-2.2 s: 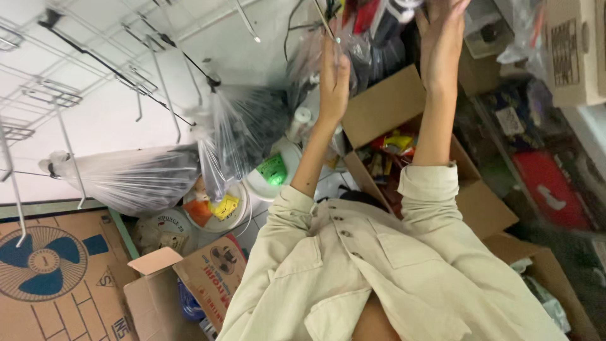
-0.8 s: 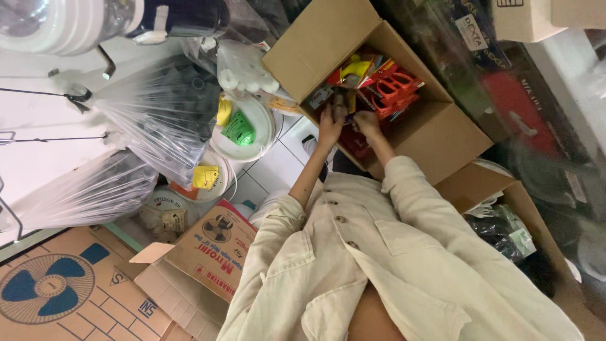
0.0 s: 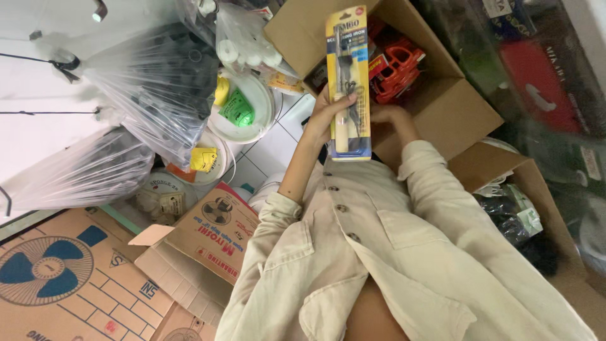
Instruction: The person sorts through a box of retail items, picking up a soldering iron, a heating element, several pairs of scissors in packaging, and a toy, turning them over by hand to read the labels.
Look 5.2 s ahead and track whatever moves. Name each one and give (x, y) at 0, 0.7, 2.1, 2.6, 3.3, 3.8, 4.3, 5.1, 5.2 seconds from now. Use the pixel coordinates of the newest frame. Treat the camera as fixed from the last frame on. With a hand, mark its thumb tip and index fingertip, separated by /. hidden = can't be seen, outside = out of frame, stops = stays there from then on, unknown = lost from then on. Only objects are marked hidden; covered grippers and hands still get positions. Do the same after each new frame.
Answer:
yellow soldering iron package: (347, 83) (304, 89) (235, 71) (236, 65) (190, 92) (204, 119) (208, 118) (209, 109) (214, 113)
red TRM braided cord package: hidden (369, 103) (290, 58) (284, 84) (256, 92) (264, 106) (282, 102) (290, 74) (306, 71)
left hand: (354, 97)/(351, 79) (307, 127)/(305, 94) (278, 111)/(270, 73) (258, 105)/(270, 71) (236, 117)/(235, 92) (232, 131)/(230, 109) (216, 116)/(233, 97) (267, 147)/(248, 117) (272, 153)/(246, 121)
right hand: (359, 113)/(363, 108) (374, 101)/(375, 100) (301, 166)/(329, 97) (303, 88)/(298, 97) (278, 80)/(269, 87) (305, 112)/(282, 101) (306, 88)/(288, 82) (315, 65)/(270, 80) (298, 63)/(261, 82)

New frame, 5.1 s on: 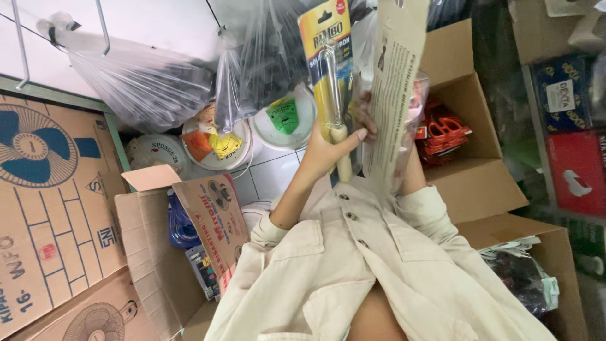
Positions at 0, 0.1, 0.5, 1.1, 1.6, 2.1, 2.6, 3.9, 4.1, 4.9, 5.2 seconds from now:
yellow soldering iron package: (332, 87) (340, 89) (319, 89) (313, 75) (312, 72) (286, 83) (277, 101) (306, 107) (305, 108) (319, 97) (342, 99)
red TRM braided cord package: (396, 95) (410, 97) (366, 83) (315, 115) (329, 119) (362, 104) (321, 133) (367, 35) (354, 9) outside (313, 25)
left hand: (362, 136)/(355, 107) (369, 140)/(358, 108) (351, 140)/(319, 95) (326, 95)/(326, 80) (325, 95)/(331, 84) (312, 121)/(303, 92) (310, 140)/(299, 112) (332, 149)/(328, 116) (331, 149)/(327, 115) (339, 143)/(341, 115) (344, 149)/(353, 121)
right hand: (419, 96)/(376, 93) (403, 91)/(372, 90) (392, 83)/(378, 75) (360, 136)/(369, 124) (367, 135)/(371, 121) (395, 115)/(396, 108) (377, 104)/(370, 104) (402, 28)/(400, 21) (389, 3)/outside outside (422, 34)/(372, 45)

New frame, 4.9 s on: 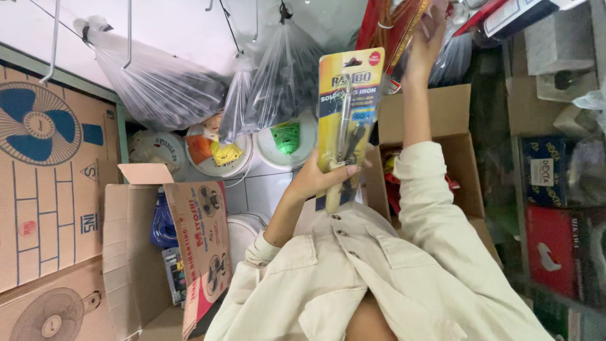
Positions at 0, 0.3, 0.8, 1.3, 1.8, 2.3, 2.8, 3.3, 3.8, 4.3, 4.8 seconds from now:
yellow soldering iron package: (347, 125) (365, 131) (413, 146) (392, 132) (403, 133) (398, 135) (437, 139) (425, 131) (430, 121) (411, 127) (437, 124)
red TRM braided cord package: (393, 28) (385, 74) stops
left hand: (356, 169)/(362, 145) (360, 176)/(372, 153) (343, 195)/(363, 175) (343, 180)/(345, 186) (345, 139)/(356, 139) (332, 136)/(350, 134) (361, 182)/(367, 148) (359, 181)/(334, 173) (361, 181)/(342, 162) (380, 195)/(371, 167) (338, 142)/(338, 133)
right hand: (421, 23)/(435, 8) (446, 93)/(399, 92) (431, 80)/(415, 86) (449, 81)/(432, 71) (458, 138)/(445, 101) (452, 132)/(444, 110) (472, 92)/(466, 109) (472, 107)/(453, 80) (456, 104)/(425, 94) (439, 96)/(425, 82) (442, 126)/(461, 106)

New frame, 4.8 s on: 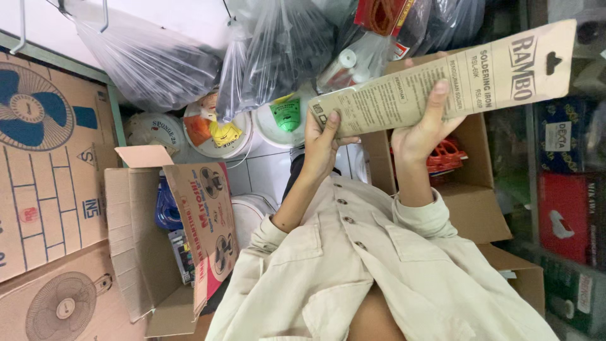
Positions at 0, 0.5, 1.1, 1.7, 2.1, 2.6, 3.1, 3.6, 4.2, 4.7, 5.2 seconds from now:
yellow soldering iron package: (437, 87) (433, 85) (378, 102) (366, 91) (387, 76) (441, 6) outside outside outside outside outside
left hand: (334, 112)/(333, 103) (353, 128)/(365, 120) (349, 126)/(364, 145) (336, 135)/(349, 145) (347, 127)/(350, 133) (369, 96)/(374, 88) (364, 49)/(366, 49) outside outside (411, 85)/(418, 73) (434, 153)/(434, 141)
right hand: (443, 87)/(464, 65) (404, 108)/(438, 37) (400, 58)/(392, 45) (385, 78)/(416, 44) (414, 80)/(409, 63) (460, 35)/(453, 21) outside outside outside (465, 82)/(469, 74) (466, 153)/(495, 153)

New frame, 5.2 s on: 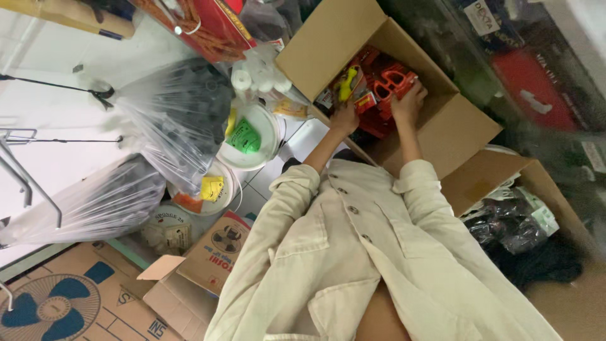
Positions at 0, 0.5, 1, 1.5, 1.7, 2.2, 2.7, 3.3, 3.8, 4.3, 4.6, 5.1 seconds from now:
red Camel scissors package: (386, 83) (371, 89) (387, 69) (330, 65) (301, 68) (334, 39) (362, 26) (333, 45) (404, 12) (365, 15) (318, 52) (348, 54)
red Camel scissors package: hidden hidden (381, 120) (337, 140) (297, 162) (243, 132) (219, 148) (211, 153) (221, 150) (254, 129) (275, 133) (308, 131)
left hand: (360, 106)/(354, 94) (353, 118)/(349, 107) (338, 87)/(362, 101) (253, 132)/(285, 93) (272, 120)/(259, 107) (237, 142)/(252, 135) (205, 171)/(210, 153) (190, 176)/(192, 149) (198, 153)/(208, 146) (239, 140)/(246, 128) (264, 141)/(267, 119) (293, 128)/(311, 125)
right hand: (390, 86)/(417, 68) (374, 81)/(387, 66) (419, 79)/(425, 70) (395, 103)/(393, 81) (356, 142)/(340, 107) (332, 87)/(319, 71) (298, 95)/(288, 99) (311, 106)/(298, 83) (324, 124)/(352, 88) (311, 137)/(319, 111) (321, 159)/(294, 120) (293, 82)/(300, 67)

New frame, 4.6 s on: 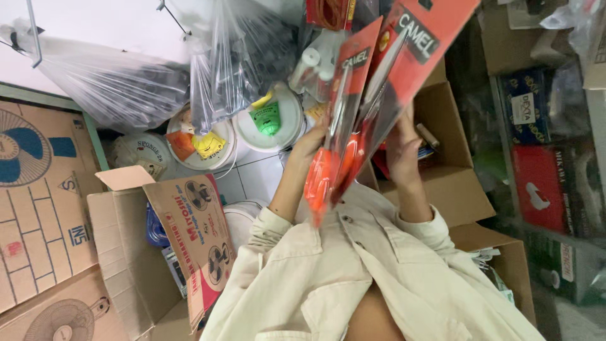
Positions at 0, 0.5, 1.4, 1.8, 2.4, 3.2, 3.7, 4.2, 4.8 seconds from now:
red Camel scissors package: (393, 81) (412, 97) (446, 93) (427, 93) (397, 97) (434, 73) (401, 76) (393, 84) (395, 85)
red Camel scissors package: (339, 118) (359, 135) (321, 118) (295, 122) (306, 120) (364, 151) (361, 159) (368, 172) (348, 168)
left hand: (329, 119)/(336, 104) (348, 126)/(364, 132) (313, 128)/(310, 114) (289, 135)/(283, 116) (302, 134)/(298, 111) (378, 118)/(380, 111) (362, 115)/(366, 108) (362, 119)/(366, 103) (356, 121)/(360, 111)
right hand: (409, 140)/(394, 102) (410, 72)/(414, 68) (477, 73)/(504, 54) (461, 73)/(455, 60) (408, 90)/(401, 88) (420, 134)/(488, 81) (391, 127)/(423, 88) (400, 118)/(423, 73) (421, 87)/(451, 39)

